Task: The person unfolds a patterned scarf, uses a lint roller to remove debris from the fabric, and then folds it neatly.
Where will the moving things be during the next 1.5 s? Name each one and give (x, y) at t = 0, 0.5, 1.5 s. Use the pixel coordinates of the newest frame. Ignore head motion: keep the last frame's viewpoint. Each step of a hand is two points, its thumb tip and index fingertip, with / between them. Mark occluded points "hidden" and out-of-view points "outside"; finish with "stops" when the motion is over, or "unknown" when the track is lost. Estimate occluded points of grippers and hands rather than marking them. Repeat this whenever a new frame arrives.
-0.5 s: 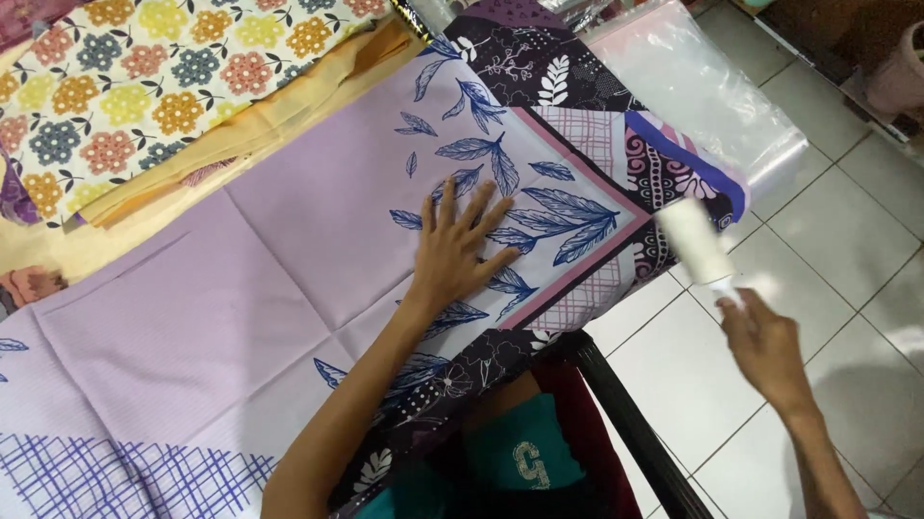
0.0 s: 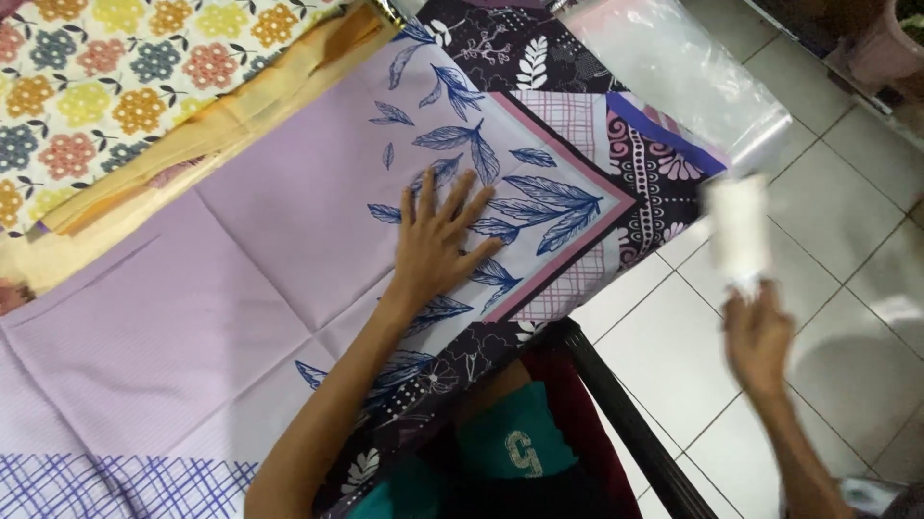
white lint roller: (741, 234) (664, 242) (647, 38)
left hand: (500, 242)/(492, 182) (502, 240)/(496, 185) (473, 242)/(456, 197)
right hand: (739, 294)/(742, 292) (654, 261)/(646, 259) (676, 79)/(688, 67)

